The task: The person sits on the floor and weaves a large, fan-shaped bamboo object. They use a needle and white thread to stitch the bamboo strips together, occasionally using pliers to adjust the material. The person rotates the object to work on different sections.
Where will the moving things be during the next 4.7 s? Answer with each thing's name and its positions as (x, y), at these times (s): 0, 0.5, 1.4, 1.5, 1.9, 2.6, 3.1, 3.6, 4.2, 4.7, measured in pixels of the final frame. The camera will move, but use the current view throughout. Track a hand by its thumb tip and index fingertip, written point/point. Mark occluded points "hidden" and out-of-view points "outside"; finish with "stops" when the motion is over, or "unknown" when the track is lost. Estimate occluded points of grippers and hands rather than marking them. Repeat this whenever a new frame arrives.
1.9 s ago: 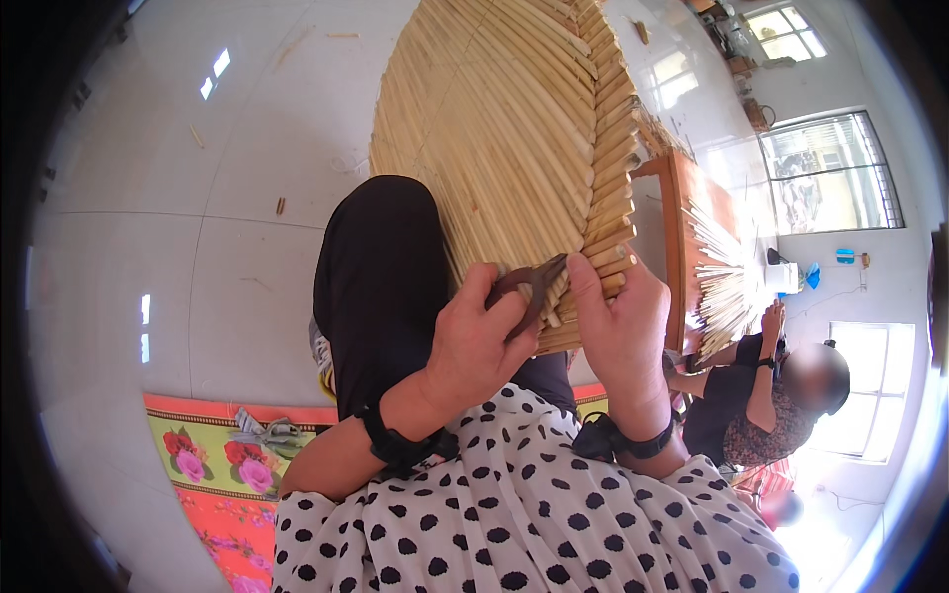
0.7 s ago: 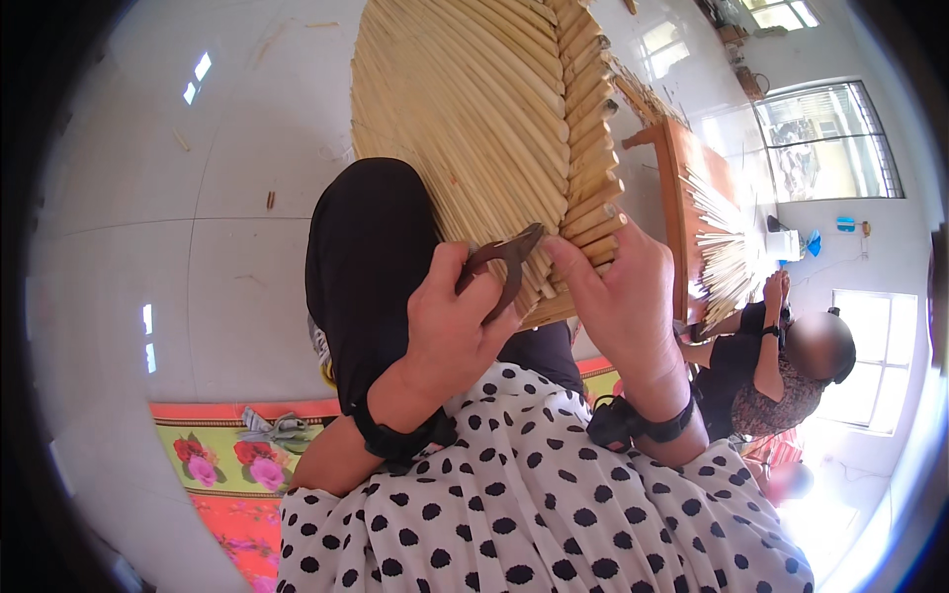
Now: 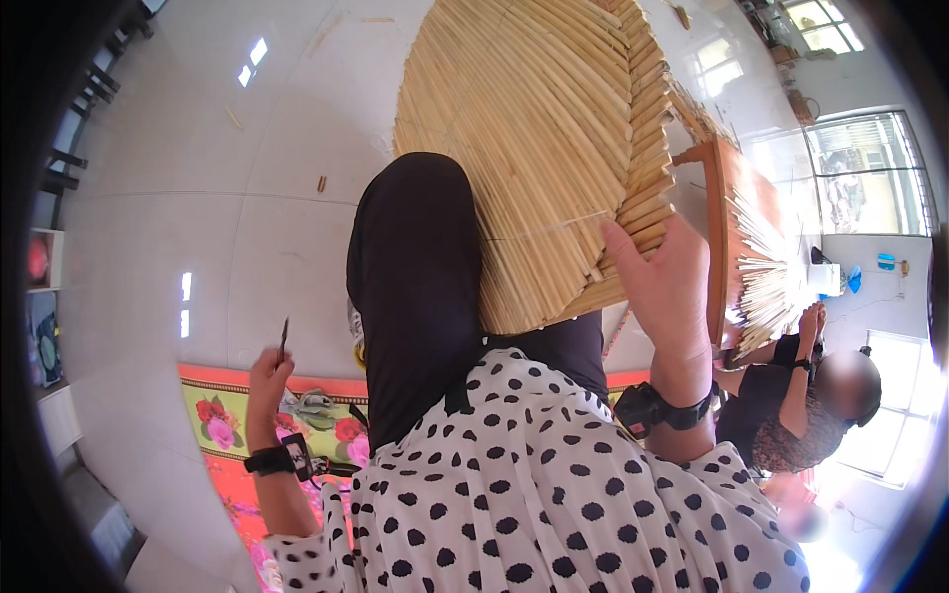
fan-shaped bamboo panel: (534, 141) (533, 130) (527, 122) (546, 119) (534, 124) (526, 101) (513, 95) (508, 82) (503, 85) (506, 99)
needle with white thread: (286, 320) (319, 303) (517, 218) (327, 185) (401, 227) (555, 207) (553, 215) (548, 206) (554, 216) hidden
left hand: (291, 370)/(287, 372) (276, 323)/(265, 315) (462, 212)/(472, 212) (294, 189)/(313, 182) (377, 224)/(389, 214) (537, 201)/(536, 218) (545, 198)/(529, 229) (535, 170)/(534, 198) (542, 179)/(541, 205) (558, 193)/(545, 215)
right hand: (600, 225)/(622, 221) (589, 225)/(616, 215) (589, 234)/(621, 208) (596, 234)/(626, 210) (593, 232)/(626, 207) (597, 224)/(614, 214) (587, 213)/(613, 202) (600, 189)/(614, 189) (601, 181)/(613, 175) (592, 218)/(607, 216)

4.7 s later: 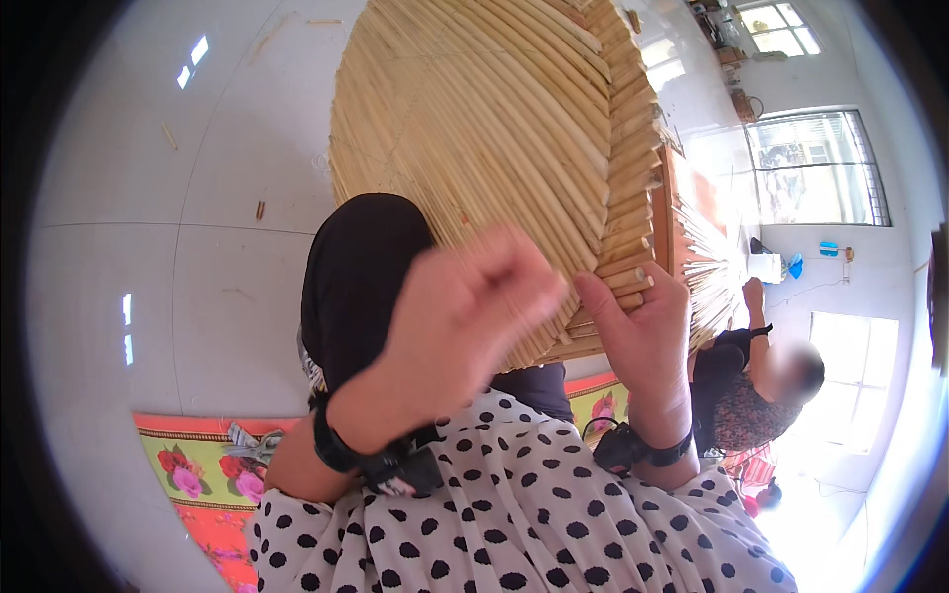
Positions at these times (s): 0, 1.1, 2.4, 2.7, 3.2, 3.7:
fan-shaped bamboo panel: (497, 156) (509, 158) (520, 192) stops
needle with white thread: hidden (566, 262) (543, 291) (547, 300) (539, 276) (559, 407)
left hand: (562, 286)/(543, 303) (552, 218)/(546, 249) (494, 314)/(470, 340) (465, 306)/(473, 346) (446, 303)/(473, 301) (529, 436)/(571, 425)
right hand: (574, 278)/(586, 271) (559, 266)/(574, 247) (667, 353)/(682, 347) (510, 394)/(510, 359) (476, 402)/(457, 308) (557, 427)/(575, 292)

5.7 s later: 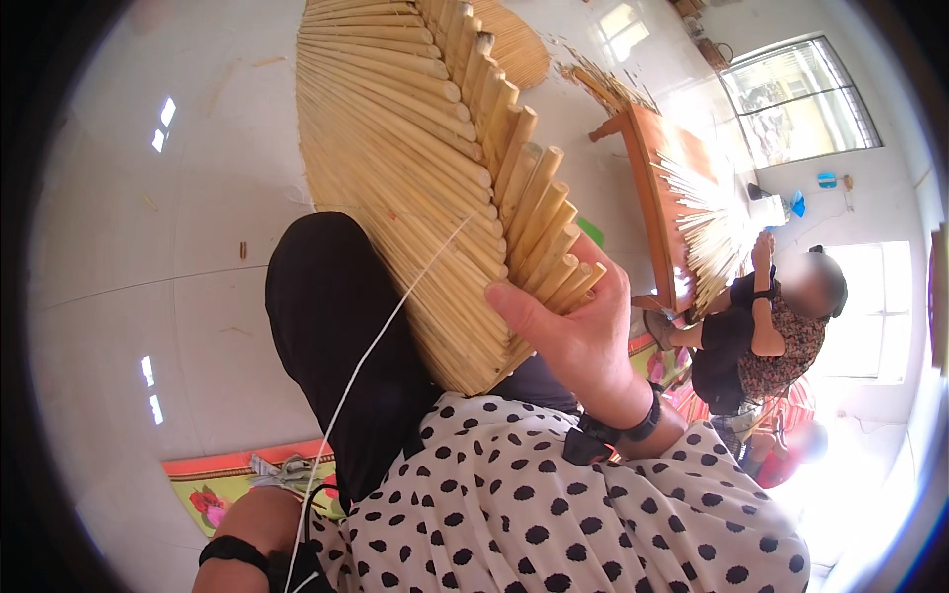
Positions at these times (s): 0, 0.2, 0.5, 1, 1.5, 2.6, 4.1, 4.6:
fan-shaped bamboo panel: (437, 170) (414, 156) (416, 152) (407, 145) stops
needle with white thread: hidden (295, 426) (439, 248) (459, 233) (459, 233) (443, 234) (489, 265) (464, 260)
right hand: (486, 292)/(513, 259) (477, 295)/(504, 256) (502, 295)/(518, 228) (513, 292)/(530, 233) (511, 296)/(524, 247) (501, 302)/(512, 268) (515, 294)/(534, 225) (506, 292)/(529, 228)

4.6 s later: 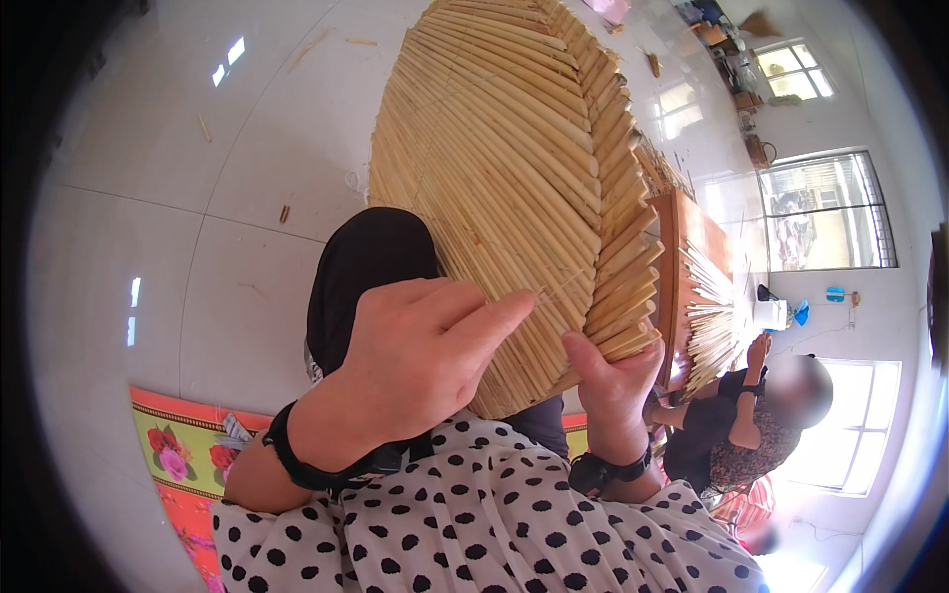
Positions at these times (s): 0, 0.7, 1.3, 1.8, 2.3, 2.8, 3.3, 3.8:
fan-shaped bamboo panel: (512, 185) (513, 186) (515, 186) (513, 183) (512, 186) (508, 188) (362, 185) (333, 208)
left hand: (487, 319)/(522, 293) (479, 302)/(513, 277) (478, 311)/(512, 280) (477, 320)/(508, 279) (478, 319)/(507, 277) (464, 314)/(500, 281) (305, 362)/(334, 346) (252, 426)/(246, 402)
right hand: (560, 334)/(590, 286) (558, 335)/(591, 280) (558, 335)/(591, 275) (558, 336)/(591, 277) (559, 336)/(590, 277) (548, 345)/(566, 302) (450, 421)/(442, 337) (449, 441)/(421, 359)

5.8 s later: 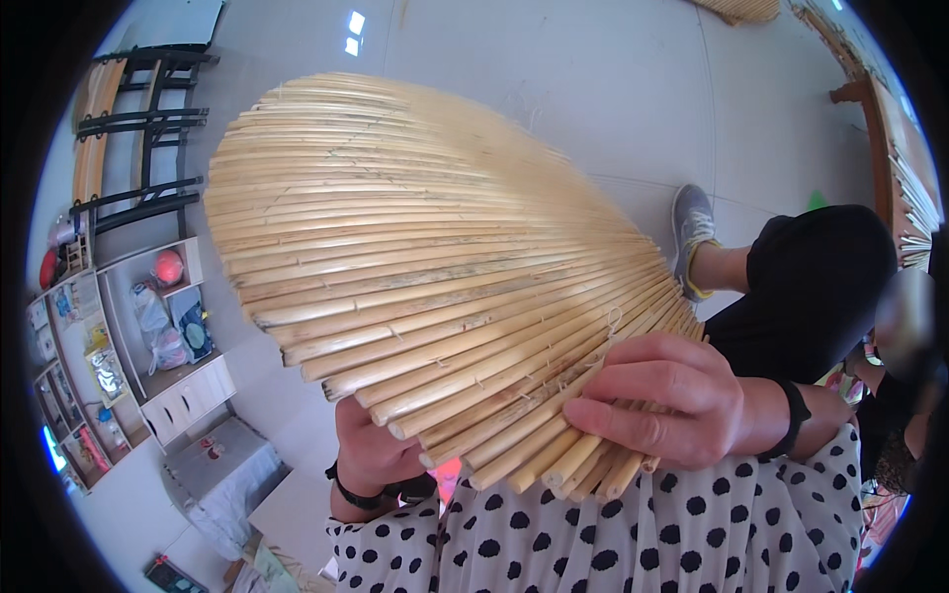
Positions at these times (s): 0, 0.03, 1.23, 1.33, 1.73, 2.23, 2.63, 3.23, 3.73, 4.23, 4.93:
fan-shaped bamboo panel: (452, 267) (457, 264) (445, 255) (445, 255) (453, 255) (459, 255) (460, 251) (461, 252) (464, 250) stops
right hand: (609, 422)/(575, 390) (611, 421)/(577, 387) (599, 420)/(581, 387) (595, 419)/(580, 386) (589, 419)/(576, 383) (594, 417)/(578, 383) (602, 416)/(577, 374) (590, 412)/(581, 378) (593, 416)/(585, 379) (592, 416)/(582, 380) (608, 408)/(585, 370)

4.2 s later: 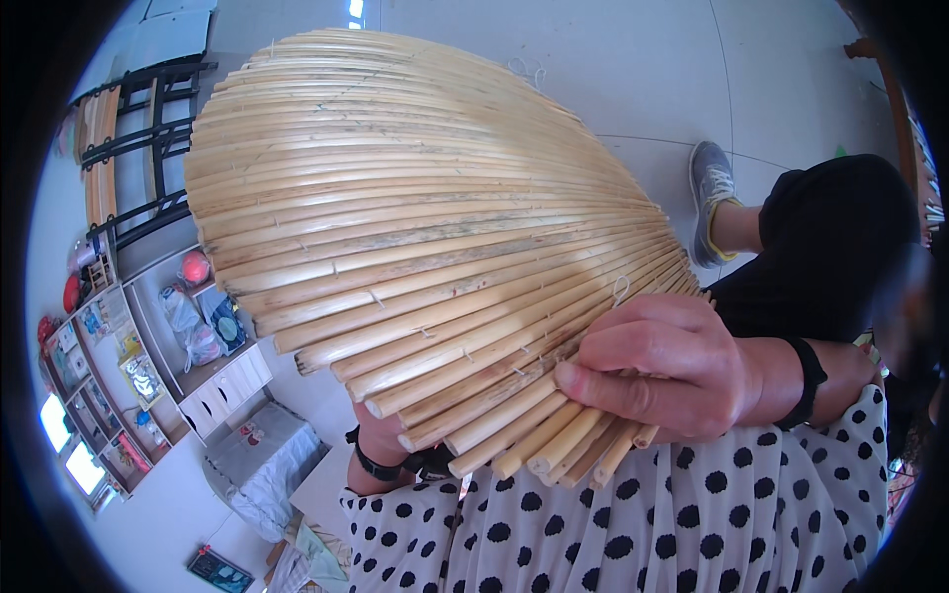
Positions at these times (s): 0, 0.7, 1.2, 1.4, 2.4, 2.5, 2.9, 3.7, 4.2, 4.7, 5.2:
fan-shaped bamboo panel: (437, 237) (438, 230) (439, 228) (442, 224) (435, 210) (434, 210) (445, 205) (387, 161) (460, 65) outside (548, 27)
needle with white thread: hidden hidden hidden hidden (563, 348) (564, 350) (588, 349) (482, 244) outside hidden hidden
right hand: (580, 399)/(563, 364) (601, 389)/(566, 354) (581, 383)/(568, 356) (591, 379)/(566, 352) (594, 387)/(553, 339) (591, 386)/(553, 341) (592, 396)/(556, 341) (617, 230)/(556, 172) unknown

